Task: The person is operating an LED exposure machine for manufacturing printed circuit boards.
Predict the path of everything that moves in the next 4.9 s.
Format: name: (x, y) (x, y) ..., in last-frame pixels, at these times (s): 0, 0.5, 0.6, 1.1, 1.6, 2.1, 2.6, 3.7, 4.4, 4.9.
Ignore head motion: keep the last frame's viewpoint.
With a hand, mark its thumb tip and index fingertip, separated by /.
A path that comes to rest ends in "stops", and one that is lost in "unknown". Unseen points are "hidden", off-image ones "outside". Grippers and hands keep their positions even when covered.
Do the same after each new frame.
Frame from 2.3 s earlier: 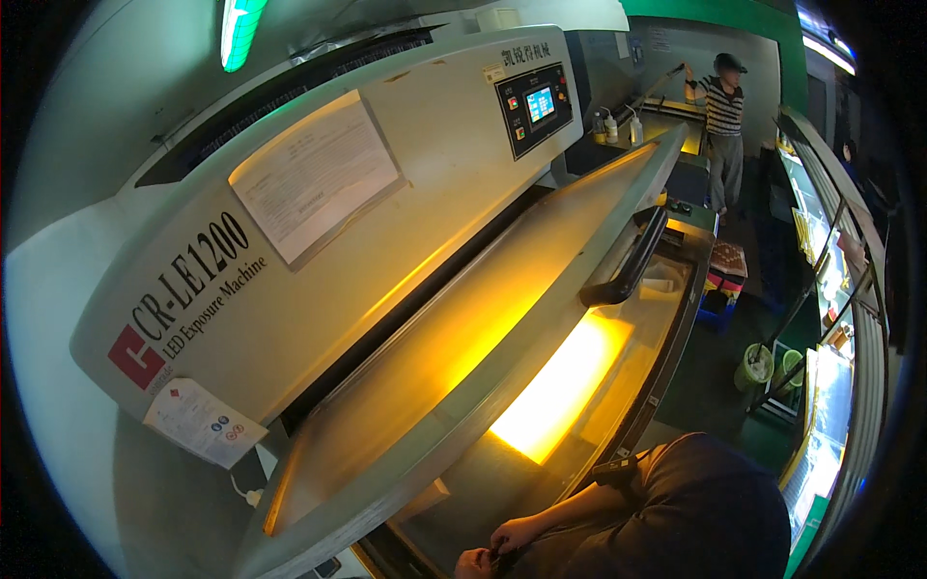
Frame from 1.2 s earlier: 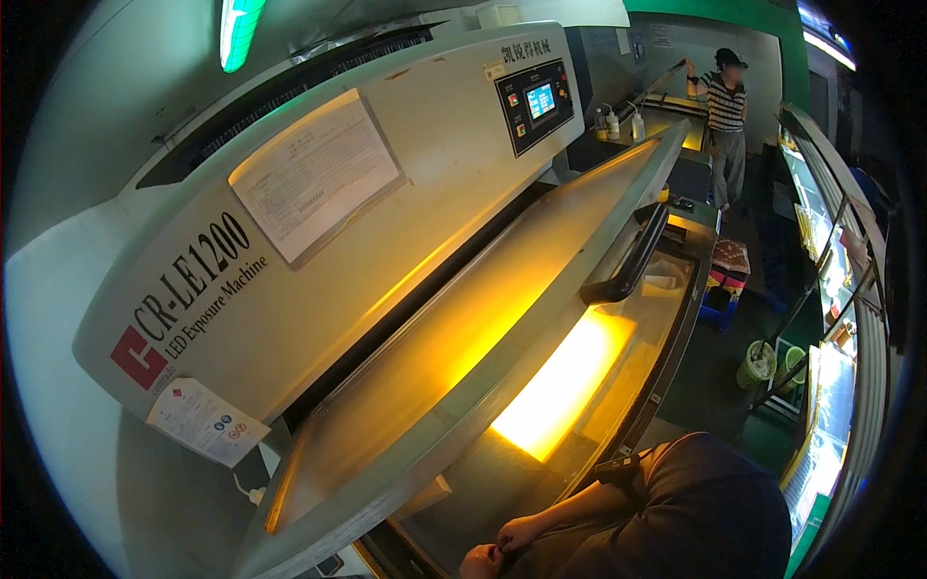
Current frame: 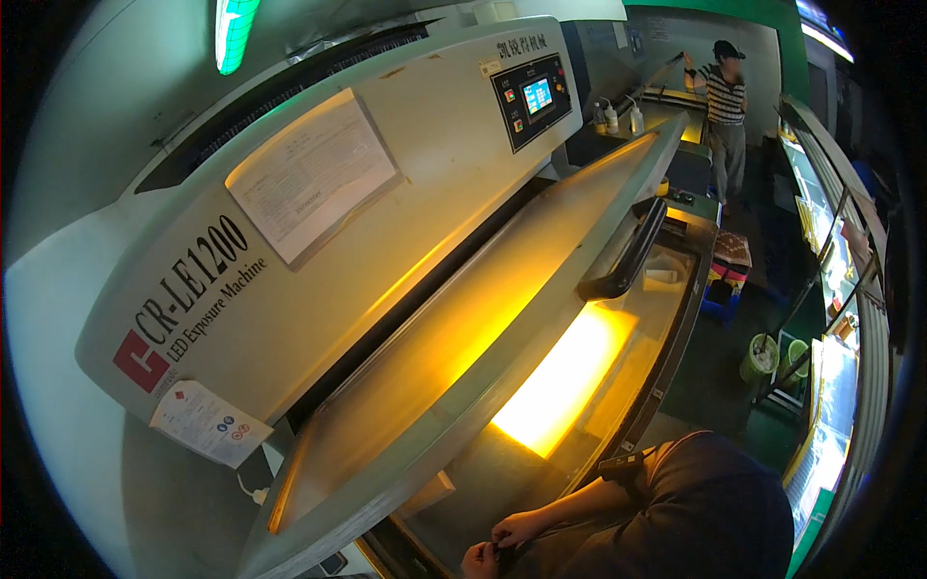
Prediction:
small black object: (495, 546) (483, 548) (480, 546) (476, 545) (485, 547) (478, 551) (476, 551) (473, 544) (504, 520) (497, 530)
left hand: (488, 544)/(488, 543) (471, 546)/(475, 545) (464, 546)/(469, 546) (460, 548)/(467, 544) (471, 548)/(475, 542) (459, 550)/(462, 545) (460, 550)/(469, 549) (461, 547)/(460, 541) (488, 528)/(483, 527) (491, 539)/(484, 531)
right hand: (500, 548)/(497, 544) (495, 549)/(494, 546) (494, 549)/(490, 546) (495, 545)/(480, 541) (498, 545)/(485, 542) (496, 547)/(481, 546) (496, 550)/(482, 549) (498, 543)/(472, 536) (525, 530)/(513, 527) (514, 532)/(512, 532)

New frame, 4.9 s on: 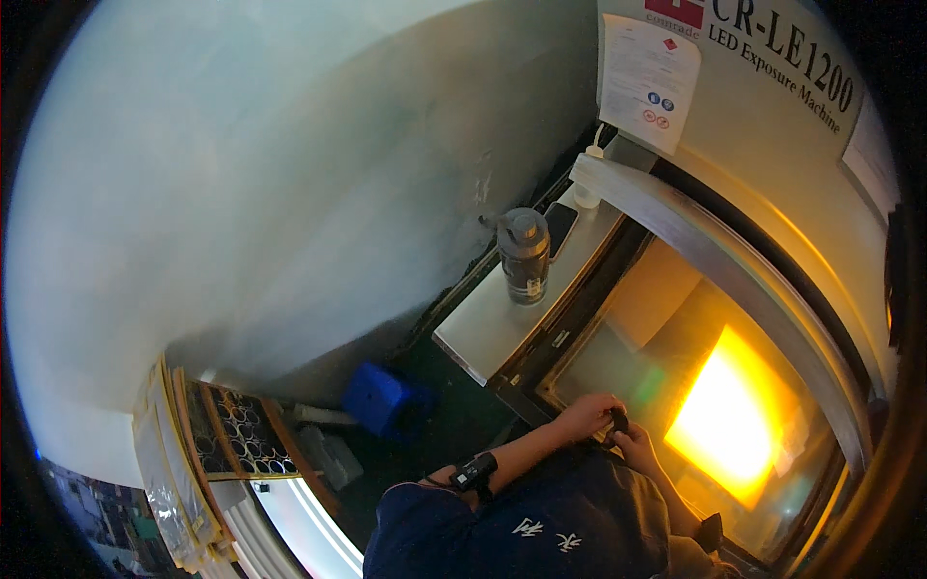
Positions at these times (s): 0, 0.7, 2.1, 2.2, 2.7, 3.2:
small black object: (618, 418) (623, 422) (606, 415) stops
left hand: (611, 416)/(622, 407) (614, 421)/(620, 416) (607, 418)/(612, 409) (599, 416)/(608, 405) (590, 414)/(599, 412) (597, 415)/(600, 411)
right hand: (613, 435)/(610, 431) (619, 433)/(612, 433) (599, 424)/(590, 430) (595, 426)/(588, 431) (592, 426)/(586, 428) (600, 423)/(593, 426)

